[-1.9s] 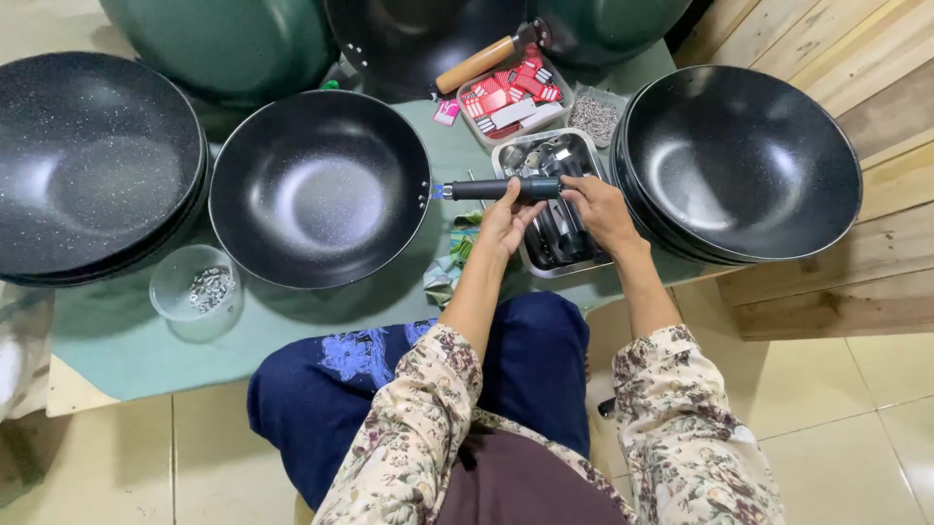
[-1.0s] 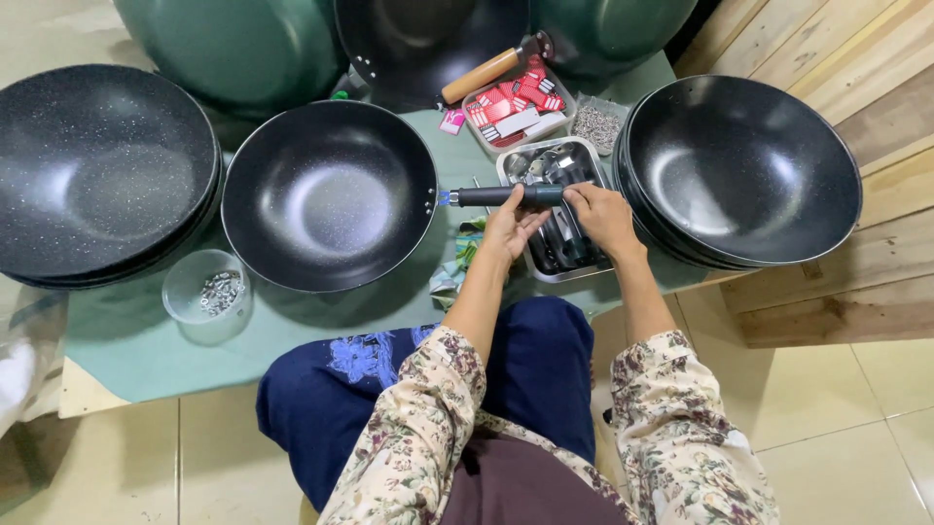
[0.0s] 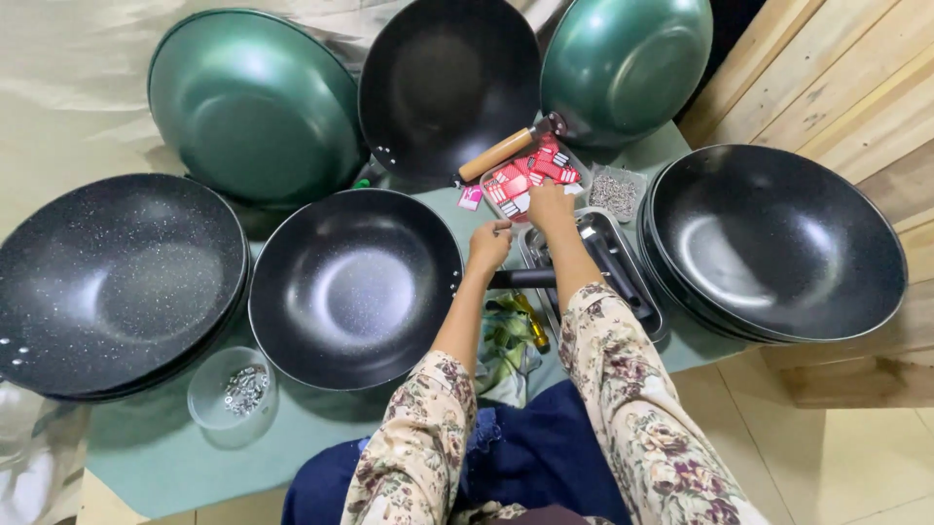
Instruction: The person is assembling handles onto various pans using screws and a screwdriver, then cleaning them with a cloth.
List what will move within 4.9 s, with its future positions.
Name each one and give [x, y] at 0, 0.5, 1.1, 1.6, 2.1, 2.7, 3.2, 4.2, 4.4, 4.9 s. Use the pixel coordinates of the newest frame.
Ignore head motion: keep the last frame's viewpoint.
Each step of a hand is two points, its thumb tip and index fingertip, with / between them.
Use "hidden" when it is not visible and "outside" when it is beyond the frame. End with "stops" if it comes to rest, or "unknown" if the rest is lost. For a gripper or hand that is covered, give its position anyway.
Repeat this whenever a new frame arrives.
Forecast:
red and white paper tag: hidden hidden [524, 216] [525, 213] [517, 213] [517, 215] [516, 219] [494, 247] [490, 260] [486, 284]
small metal ball chain: hidden hidden hidden hidden hidden hidden hidden [552, 201] [505, 246] [492, 262]
left hand: [506, 233]/[509, 225] [498, 234]/[499, 222] [511, 206]/[513, 215] [524, 225]/[520, 208] [518, 227]/[514, 208] [517, 230]/[513, 212] [516, 233]/[512, 215] [495, 262]/[497, 236] [492, 275]/[495, 249] [489, 281]/[489, 273]
right hand: [534, 201]/[535, 198] [543, 195]/[540, 198] [535, 223]/[527, 215] [585, 215]/[587, 217] [593, 205]/[589, 205] [598, 207]/[595, 198] [606, 211]/[597, 206] [549, 205]/[550, 184] [506, 247]/[506, 223] [495, 255]/[495, 225]

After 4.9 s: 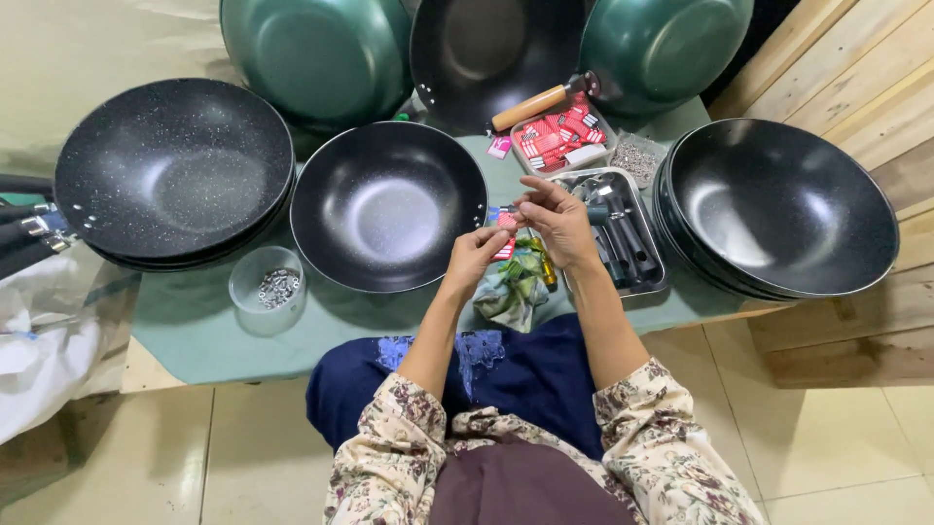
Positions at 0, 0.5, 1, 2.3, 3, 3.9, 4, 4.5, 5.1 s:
red and white paper tag: [505, 236] [503, 240] [509, 246] [517, 264] [515, 267] [562, 257] [563, 251] [565, 256] [570, 253]
small metal ball chain: [517, 213] [524, 217] [527, 222] [522, 237] [526, 243] [561, 242] [567, 244] [595, 241] [596, 232]
left hand: [509, 233]/[509, 227] [506, 248]/[505, 218] [509, 255]/[503, 214] [515, 269]/[520, 233] [514, 271]/[520, 237] [561, 244]/[554, 243] [565, 238]/[561, 237] [573, 234]/[570, 233] [572, 244]/[570, 243]
right hand: [521, 207]/[525, 178] [544, 221]/[548, 186] [543, 229]/[544, 211] [522, 240]/[525, 235] [527, 243]/[527, 241] [564, 251]/[561, 244] [576, 256]/[572, 249] [614, 250]/[611, 239] [607, 229]/[618, 216]

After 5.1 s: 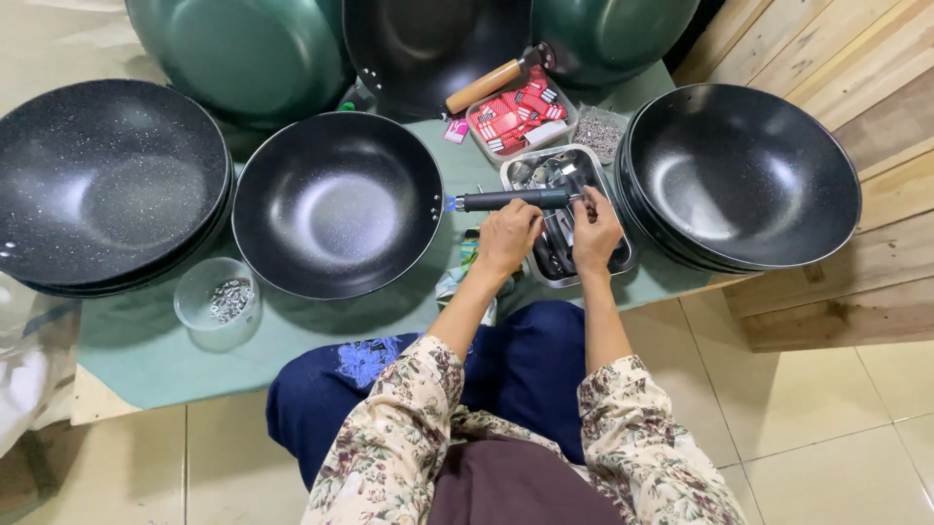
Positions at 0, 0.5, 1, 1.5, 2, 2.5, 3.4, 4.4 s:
red and white paper tag: [537, 229] [541, 226] [548, 227] [550, 226] [552, 223] [557, 222] [559, 225] [553, 228]
left hand: [539, 219]/[537, 218] [541, 217]/[538, 217] [547, 206]/[544, 205] [550, 204]/[546, 203] [551, 204]/[548, 202] [558, 203]/[555, 203] [560, 199]/[563, 165] [563, 206]/[549, 169]
right hand: [574, 200]/[583, 186] [574, 199]/[574, 192] [571, 208]/[564, 204] [577, 207]/[565, 202] [576, 209]/[571, 200] [575, 199]/[566, 189] [576, 198]/[582, 180] [574, 197]/[569, 199]

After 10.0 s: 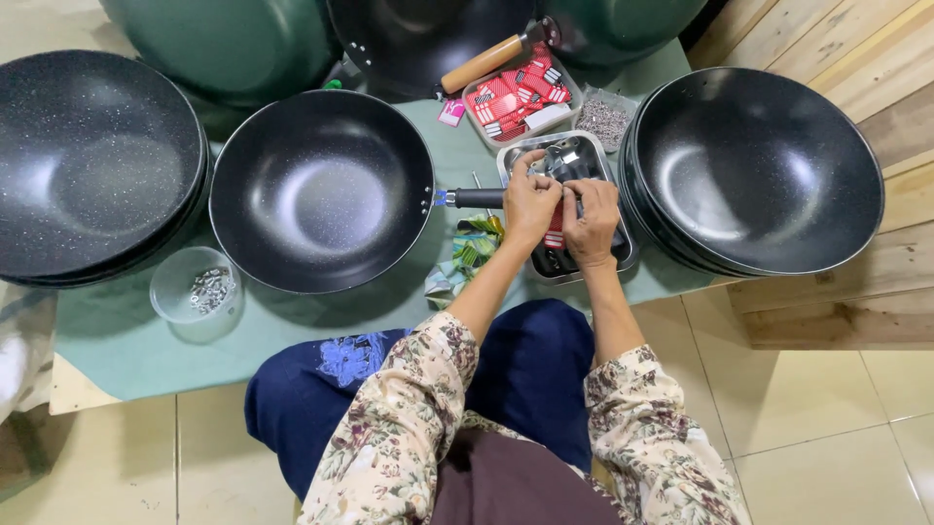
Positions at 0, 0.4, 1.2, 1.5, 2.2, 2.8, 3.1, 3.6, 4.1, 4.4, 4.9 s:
small metal ball chain: [563, 185] hidden hidden hidden [567, 185] [573, 183] [572, 184] [571, 187] [576, 185] [575, 183] [581, 200]
left hand: [557, 188]/[543, 156] [557, 185]/[563, 151] [567, 177]/[581, 155] [567, 184]/[565, 150] [561, 186]/[547, 149] [565, 184]/[543, 153] [565, 186]/[545, 152] [568, 191]/[549, 155] [570, 189]/[555, 145] [567, 184]/[551, 145] [540, 179]/[536, 151]
right hand: [564, 186]/[565, 183] [566, 183]/[565, 183] [569, 182]/[567, 182] [577, 183]/[576, 183] [569, 184]/[572, 182] [576, 185]/[580, 182] [572, 186]/[576, 185] [573, 186]/[576, 185] [581, 189]/[579, 189] [580, 188]/[578, 188] [586, 182]/[587, 178]

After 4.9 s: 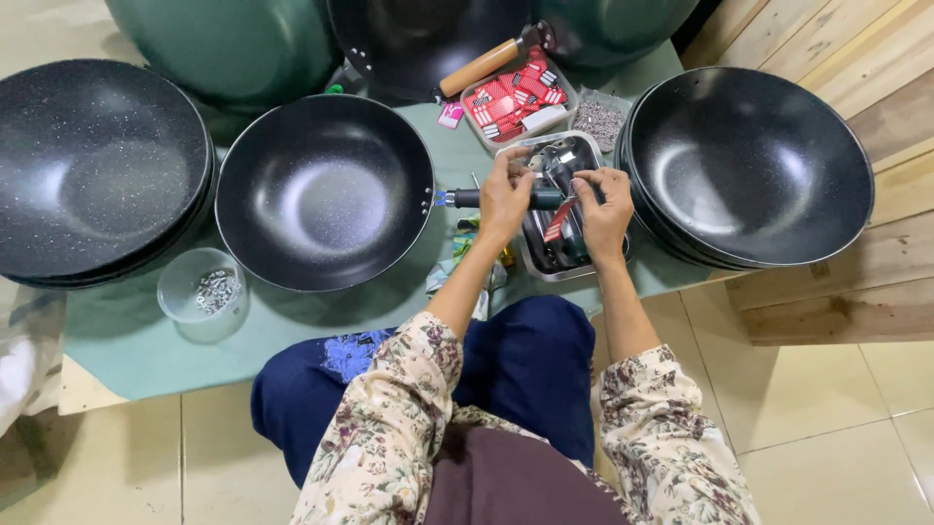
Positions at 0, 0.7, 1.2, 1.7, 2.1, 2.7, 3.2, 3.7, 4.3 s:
red and white paper tag: [558, 222] [534, 232] stops
green patterned cloth: [463, 260] [471, 266] [501, 206] [464, 197] [526, 198] [470, 190] [483, 210] [539, 196] [520, 187]
left hand: [531, 178]/[527, 151] [456, 254]/[454, 236] [428, 240]/[427, 222] [412, 260]/[419, 244] stops
right hand: [575, 180]/[576, 176] [476, 288]/[468, 252] [527, 218]/[505, 181] [481, 198]/[455, 175] [535, 210]/[522, 181] [487, 207]/[463, 196] [490, 202]/[479, 182] [542, 198]/[549, 189] [548, 203]/[511, 180]

